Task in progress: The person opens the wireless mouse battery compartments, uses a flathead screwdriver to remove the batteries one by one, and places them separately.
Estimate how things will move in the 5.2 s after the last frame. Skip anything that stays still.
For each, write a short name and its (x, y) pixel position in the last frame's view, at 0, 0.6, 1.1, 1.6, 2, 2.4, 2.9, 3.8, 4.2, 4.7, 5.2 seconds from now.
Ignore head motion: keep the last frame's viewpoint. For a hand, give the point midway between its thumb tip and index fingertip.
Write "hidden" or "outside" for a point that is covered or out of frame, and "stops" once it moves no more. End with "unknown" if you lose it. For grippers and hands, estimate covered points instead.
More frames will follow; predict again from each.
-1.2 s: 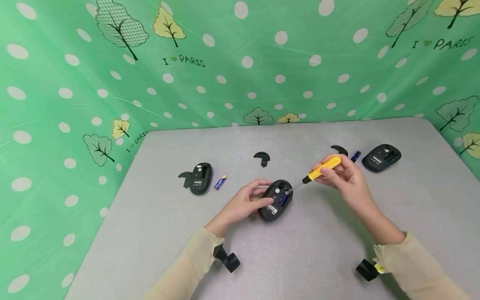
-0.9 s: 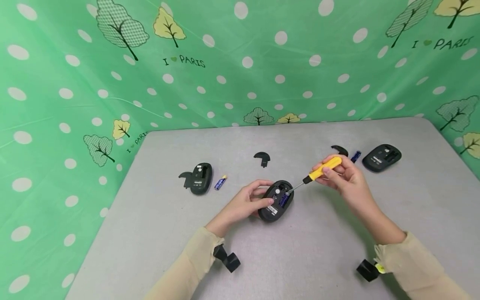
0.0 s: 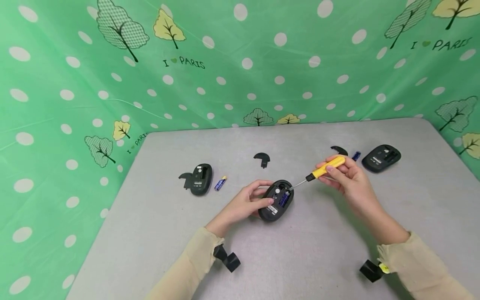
yellow-handled flathead screwdriver: (317, 173) (335, 173) (348, 177) (352, 186) (351, 194) (350, 198) (349, 201) stops
right hand: (326, 165) (348, 160) (359, 164) (360, 172) (354, 180) (352, 182) (350, 185) (349, 185) (348, 183) (341, 182) (330, 182)

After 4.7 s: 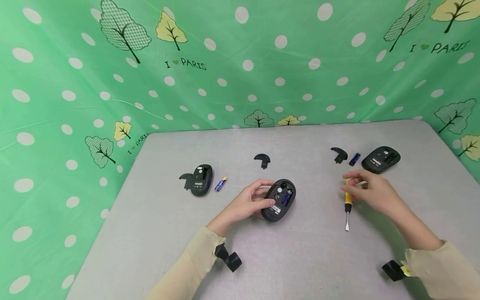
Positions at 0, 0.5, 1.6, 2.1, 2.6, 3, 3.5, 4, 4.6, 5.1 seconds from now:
blue AA battery: (287, 197) (288, 197) (287, 196) (287, 196) (287, 196) (288, 196) (286, 188) (287, 188) (287, 187) (290, 179)
right hand: (341, 183) (330, 183) (301, 188) (293, 194) (289, 195) (288, 195) (285, 191) (289, 187) (289, 184) (292, 174)

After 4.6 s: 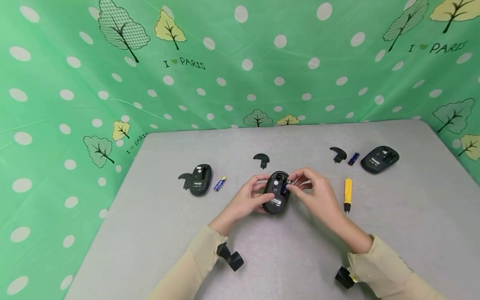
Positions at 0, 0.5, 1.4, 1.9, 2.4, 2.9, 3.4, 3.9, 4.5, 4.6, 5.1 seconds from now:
blue AA battery: (286, 187) (289, 179) (283, 162) (279, 161) stops
right hand: (288, 184) (291, 173) (285, 155) (280, 154) (277, 154) (277, 154) (278, 154) (283, 154) (289, 157) (289, 158) (295, 163)

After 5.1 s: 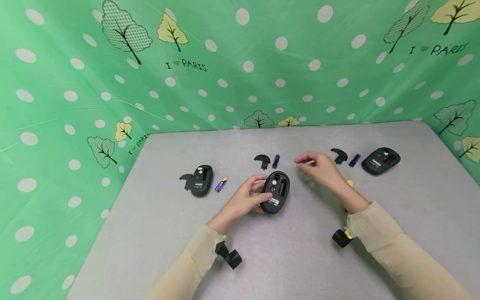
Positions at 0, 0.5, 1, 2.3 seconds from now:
left hand: (269, 187) (272, 183) (275, 178) unknown
right hand: (296, 164) (300, 170) (305, 171) unknown

